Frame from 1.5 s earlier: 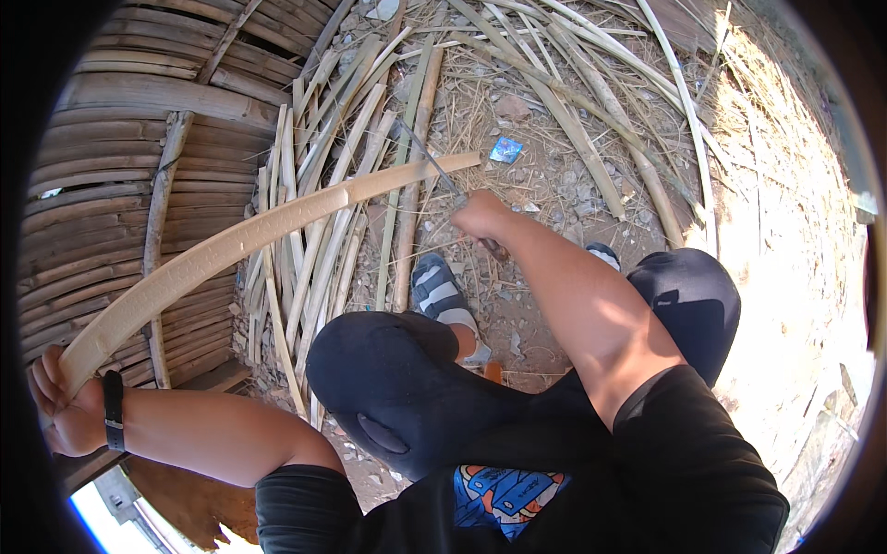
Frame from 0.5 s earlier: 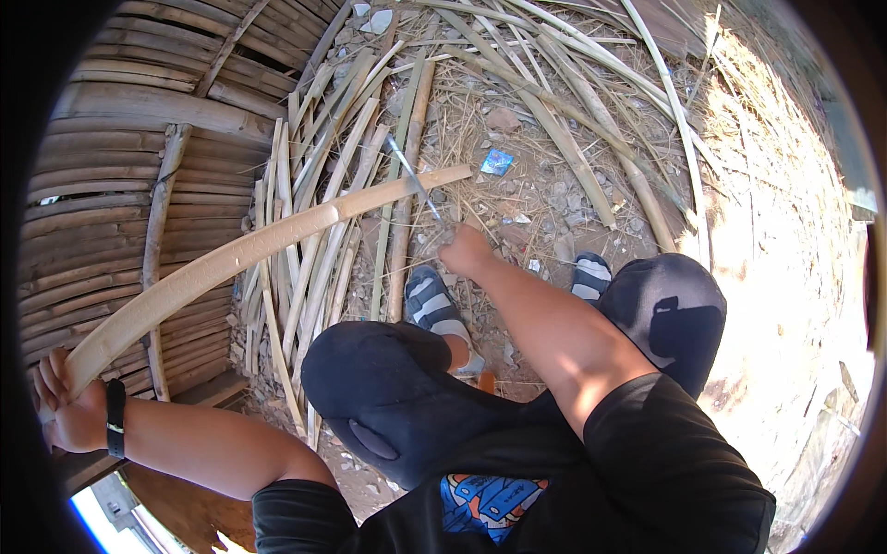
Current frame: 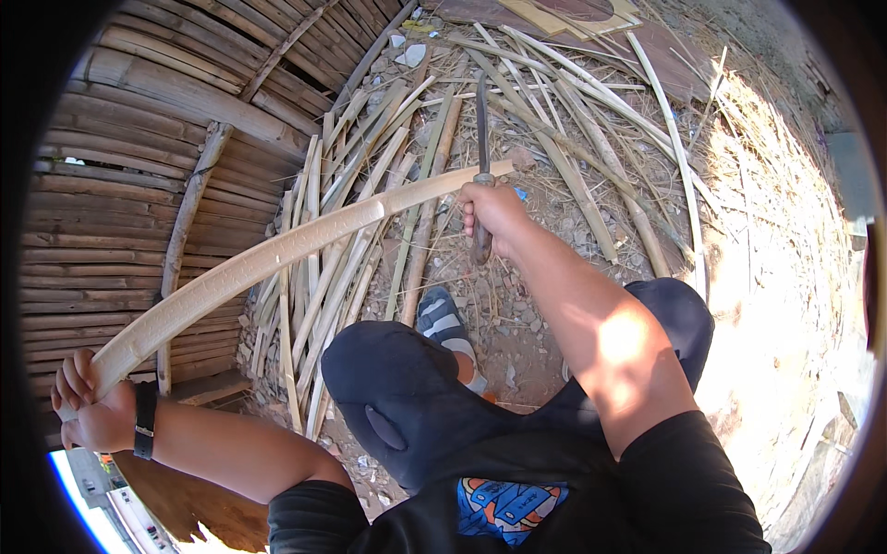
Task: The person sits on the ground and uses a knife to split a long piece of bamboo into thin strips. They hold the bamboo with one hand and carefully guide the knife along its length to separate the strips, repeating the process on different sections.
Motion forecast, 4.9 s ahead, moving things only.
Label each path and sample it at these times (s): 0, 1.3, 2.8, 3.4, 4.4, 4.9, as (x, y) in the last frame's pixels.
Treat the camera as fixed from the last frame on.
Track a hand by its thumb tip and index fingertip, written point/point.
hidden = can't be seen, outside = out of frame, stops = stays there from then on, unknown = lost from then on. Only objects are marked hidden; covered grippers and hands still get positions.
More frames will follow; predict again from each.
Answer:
long pale bamboo strip: (280, 251) (276, 231) (309, 257) (302, 255) stops
long knife with wooden handle: (484, 159) (384, 206) (347, 243) (406, 213) (386, 213) (414, 205)
right hand: (463, 196)/(468, 196) (459, 266)/(456, 240) (410, 304)/(415, 274) (430, 281)/(439, 251) (416, 280)/(424, 253) (435, 275)/(442, 258)

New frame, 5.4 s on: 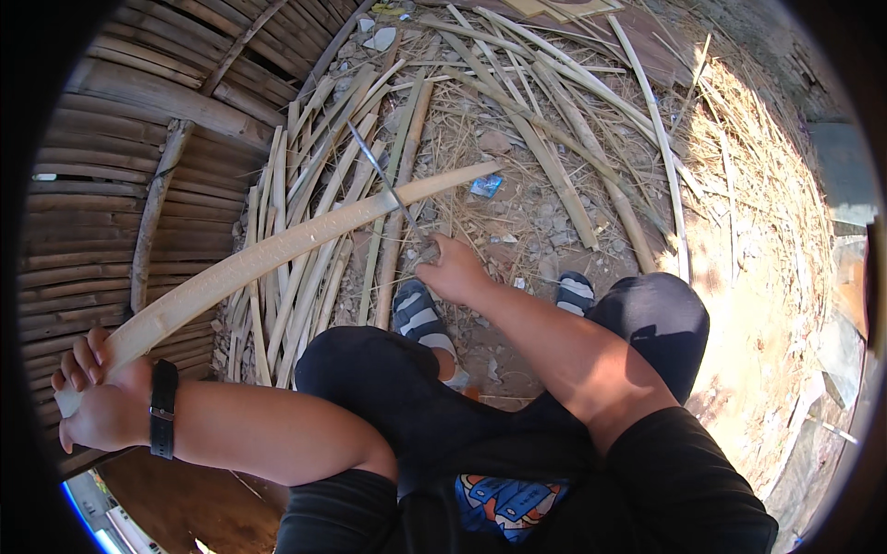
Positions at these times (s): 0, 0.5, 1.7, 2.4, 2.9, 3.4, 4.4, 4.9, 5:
long knife with wooden handle: (396, 198) (393, 213) (434, 197) (424, 195) (460, 201) (468, 207) (458, 196) (319, 229) (379, 207)
right hand: (421, 267)/(433, 246) (436, 274)/(442, 251) (449, 263)/(458, 244) (443, 261)/(456, 248) (468, 258)/(482, 248) (461, 262)/(474, 253) (462, 257)/(470, 246) (388, 288)/(383, 253) (422, 267)/(422, 239)

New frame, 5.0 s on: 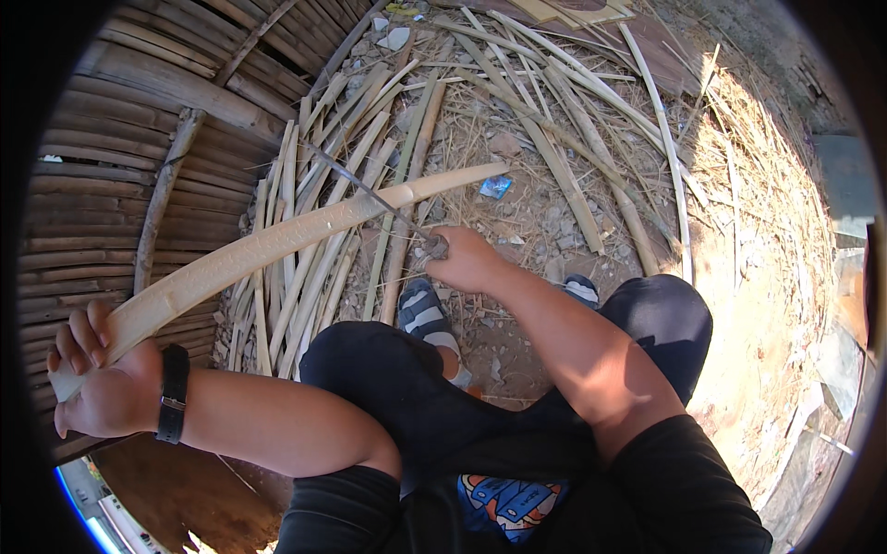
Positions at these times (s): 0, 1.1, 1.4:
long knife with wooden handle: (388, 206) (447, 193) (412, 188)
right hand: (429, 267)/(430, 240) (473, 243)/(474, 237) (462, 242)/(462, 227)

